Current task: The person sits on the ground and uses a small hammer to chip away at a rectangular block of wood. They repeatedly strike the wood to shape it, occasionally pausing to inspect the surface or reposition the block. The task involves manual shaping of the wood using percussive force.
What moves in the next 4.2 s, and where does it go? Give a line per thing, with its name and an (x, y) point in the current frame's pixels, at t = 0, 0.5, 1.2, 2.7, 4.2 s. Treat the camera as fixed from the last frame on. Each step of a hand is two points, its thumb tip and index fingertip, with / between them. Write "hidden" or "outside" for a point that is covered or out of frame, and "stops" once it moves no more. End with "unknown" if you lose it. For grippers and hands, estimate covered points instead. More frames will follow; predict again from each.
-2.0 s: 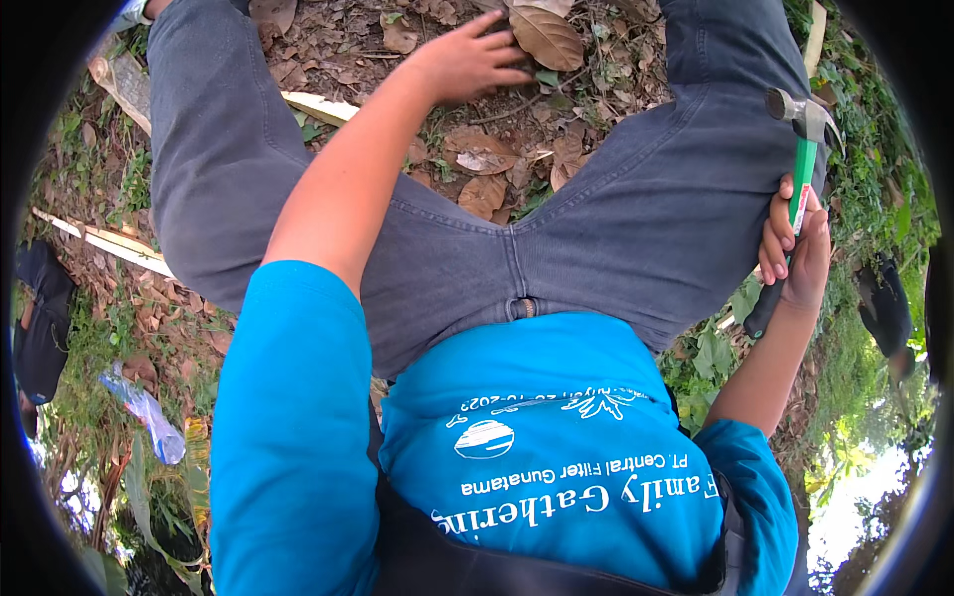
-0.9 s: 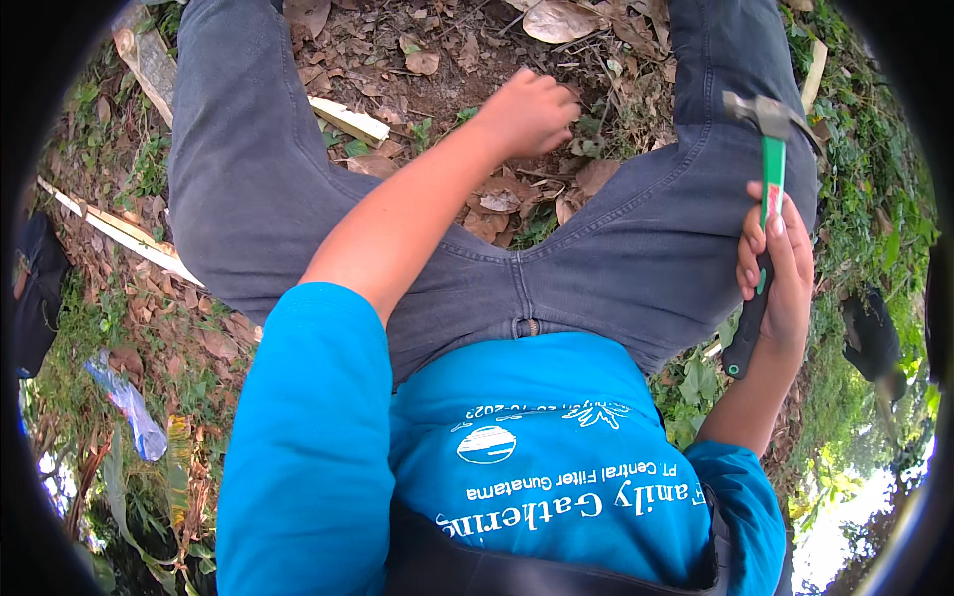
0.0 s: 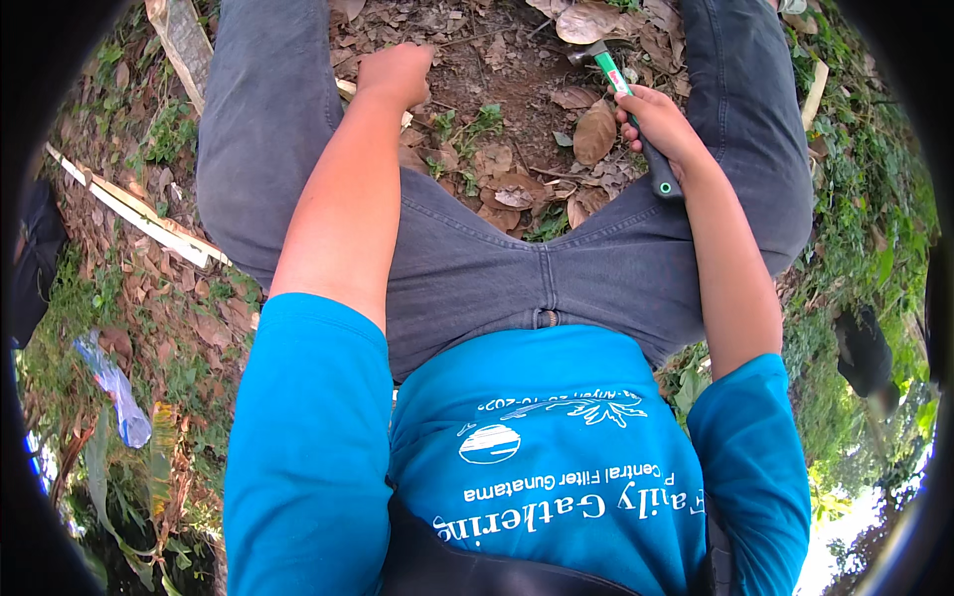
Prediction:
green-handled claw hammer: (629, 109) (570, 126) (566, 117) (775, 469) (596, 140)
rectangular block of wooden boards: hidden hidden outside (95, 490) (458, 86)
left hand: (417, 80)/(416, 69) (447, 72)/(434, 66) outside unknown
right hand: (615, 95)/(607, 101) (557, 124)/(555, 134) (544, 111)/(557, 121) (771, 537)/(822, 417) (542, 147)/(573, 124)

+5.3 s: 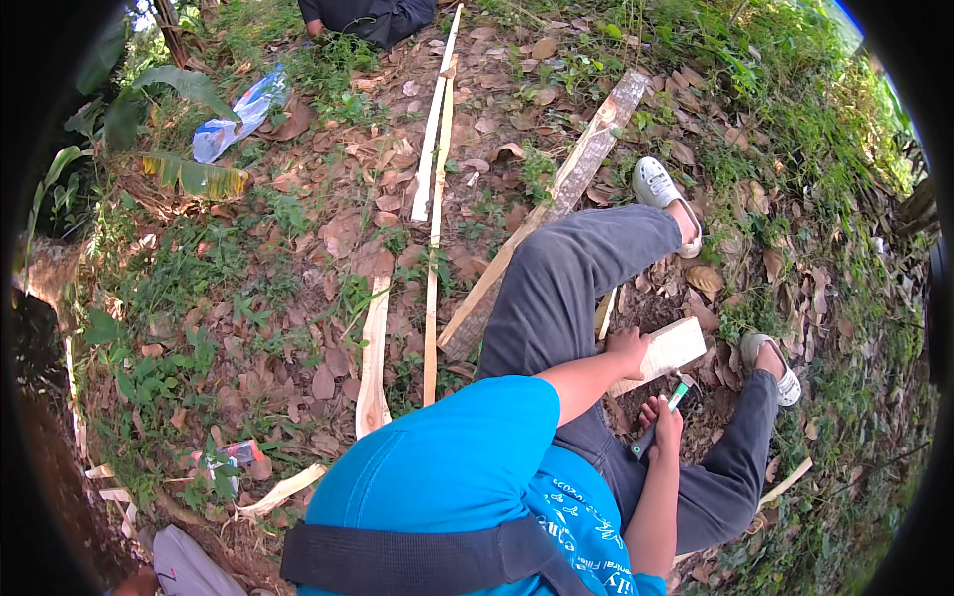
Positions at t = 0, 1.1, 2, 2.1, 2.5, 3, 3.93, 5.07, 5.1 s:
green-handled claw hammer: (665, 411) (669, 409) (681, 418) (683, 417) (685, 409) (765, 413) (719, 418) (686, 427) (685, 427)
small black plastic bag: hidden hidden (355, 148) (355, 148) (355, 148) (355, 148) (372, 142) (404, 301) (405, 301)
left hand: (638, 382)/(643, 337) (655, 365)/(652, 321) (396, 222)/(374, 223) (399, 234)/(379, 234) (411, 242)/(399, 242) (424, 230)/(404, 212) (404, 173)/(392, 162) (423, 330)/(425, 322) (424, 329)/(425, 322)
right hand: (662, 395)/(658, 398) (665, 394)/(661, 399) (678, 401)/(673, 407) (680, 399)/(675, 405) (686, 405)/(680, 404) (769, 411)/(775, 390) (719, 404)/(717, 402) (688, 412)/(684, 407) (687, 415)/(683, 410)

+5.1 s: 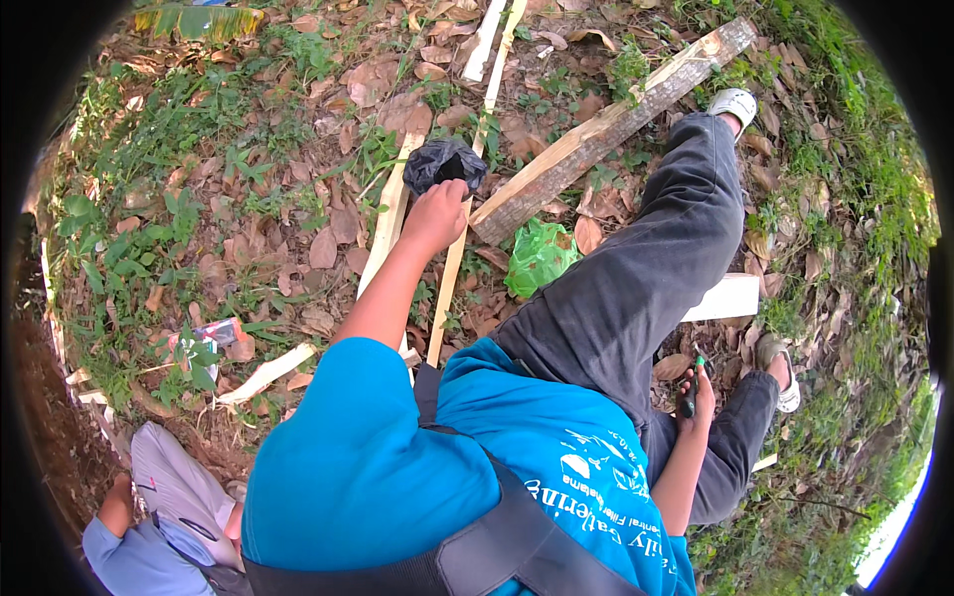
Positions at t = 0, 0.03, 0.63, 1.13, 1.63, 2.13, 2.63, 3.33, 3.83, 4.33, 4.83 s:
green-handled claw hammer: (695, 381) (694, 381) (683, 383) (682, 378) (691, 365) (711, 357) (728, 368) (719, 372) stops
rectangular block of wooden boards: (724, 298) (724, 298) (724, 298) (724, 298) (724, 298) (724, 298) (708, 287) (745, 301) (730, 268) (713, 245) (712, 272)
left hand: (458, 204)/(461, 196) (459, 203)/(461, 195) (460, 166)/(451, 161) (440, 167)/(434, 164) (485, 170)/(491, 157) (713, 339)/(711, 335) (671, 318)/(686, 265) (738, 314)/(789, 280) (744, 250)/(763, 230) (744, 193)/(729, 182) (685, 294)/(729, 291)
right hand: (702, 368)/(698, 361) (699, 370)/(695, 362) (691, 373)/(687, 367) (692, 364)/(688, 358) (699, 354)/(693, 348) (716, 344)/(705, 330) (739, 349)/(728, 343) (734, 354)/(724, 351) (728, 351)/(717, 345) stops

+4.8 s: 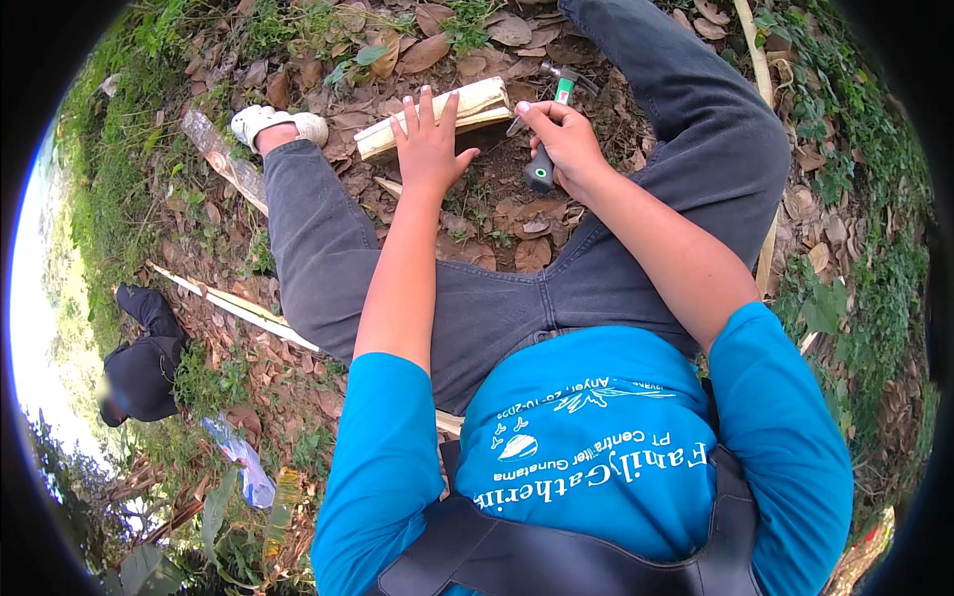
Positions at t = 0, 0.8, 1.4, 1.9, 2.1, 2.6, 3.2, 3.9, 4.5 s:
green-handled claw hammer: (556, 122) (564, 120) (567, 131) (572, 134) (559, 139) (551, 143) (590, 153) (569, 141) (532, 154)
rectangular block of wooden boards: (435, 119) (419, 123) (445, 148) (401, 131) (365, 149) (403, 156) (500, 123) (448, 105) (395, 154)
small metal nail: (513, 124) (524, 117) hidden hidden hidden (513, 142) (546, 149) (525, 138) (490, 161)
left hand: (472, 148)/(450, 94) (432, 154)/(385, 114) (467, 180)/(391, 138) (425, 153)/(356, 146) (400, 153)/(326, 159) (421, 185)/(361, 132) (459, 153)/(442, 98) (447, 151)/(407, 94) (415, 182)/(374, 135)
right hand: (520, 107)/(518, 116) (535, 98)/(527, 107) (545, 103)/(540, 110) (546, 109)/(547, 117) (530, 119)/(529, 128) (518, 128)/(519, 140) (554, 130)/(554, 144) (538, 120)/(527, 129) (494, 140)/(486, 152)

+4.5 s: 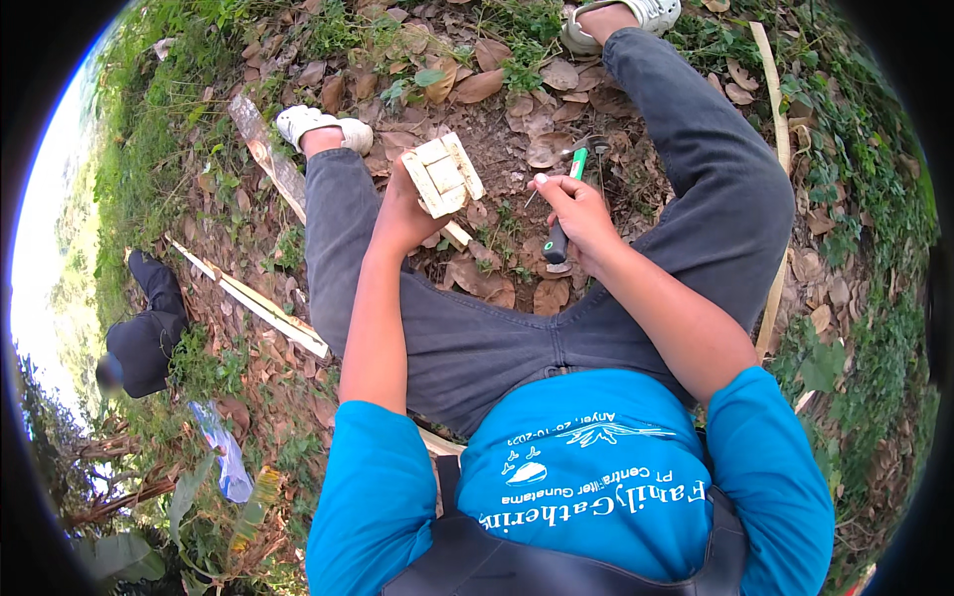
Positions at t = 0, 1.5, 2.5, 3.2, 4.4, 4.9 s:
rectangular block of wooden boards: (441, 176) (497, 199) (495, 161) (479, 157) (470, 184) (476, 224)
left hand: (455, 206)/(427, 153) (442, 167)/(477, 161) (504, 201)/(452, 141) (477, 177)/(470, 140) (474, 120)/(451, 108) (495, 188)/(497, 156)

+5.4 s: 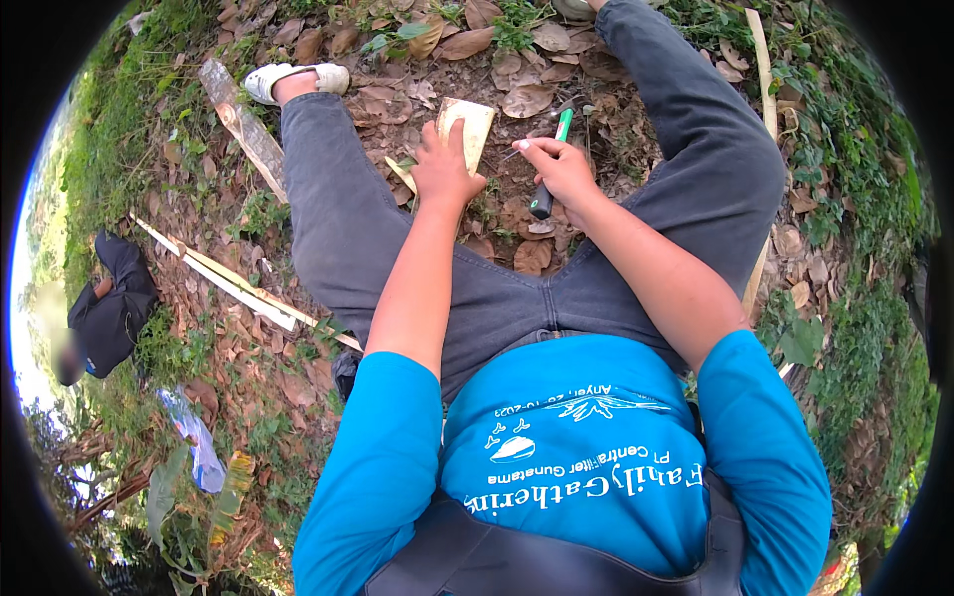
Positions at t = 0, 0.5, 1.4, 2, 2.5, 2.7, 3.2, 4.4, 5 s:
green-handled claw hammer: (555, 159) (560, 156) (545, 171) (547, 171) (555, 148) (525, 76) (508, 66) (500, 93) (508, 127)
small metal nail: (508, 155) (513, 151) (454, 85) (456, 86) (462, 88) (469, 84) (466, 85) hidden hidden
left hand: (471, 179)/(457, 121) (515, 176)/(517, 135) (453, 86)/(452, 80) (454, 87)/(454, 80) (461, 88)/(461, 82) (464, 87)/(463, 81) (463, 88)/(464, 83) (459, 90)/(457, 84) (443, 91)/(442, 87)
right hand: (519, 145)/(516, 148) (522, 151)/(519, 154) (511, 183)/(516, 161) (519, 180)/(526, 150) (542, 146)/(543, 132) (512, 115)/(518, 77) (499, 105)/(504, 62) (503, 130)/(502, 98) (507, 151)/(509, 108)

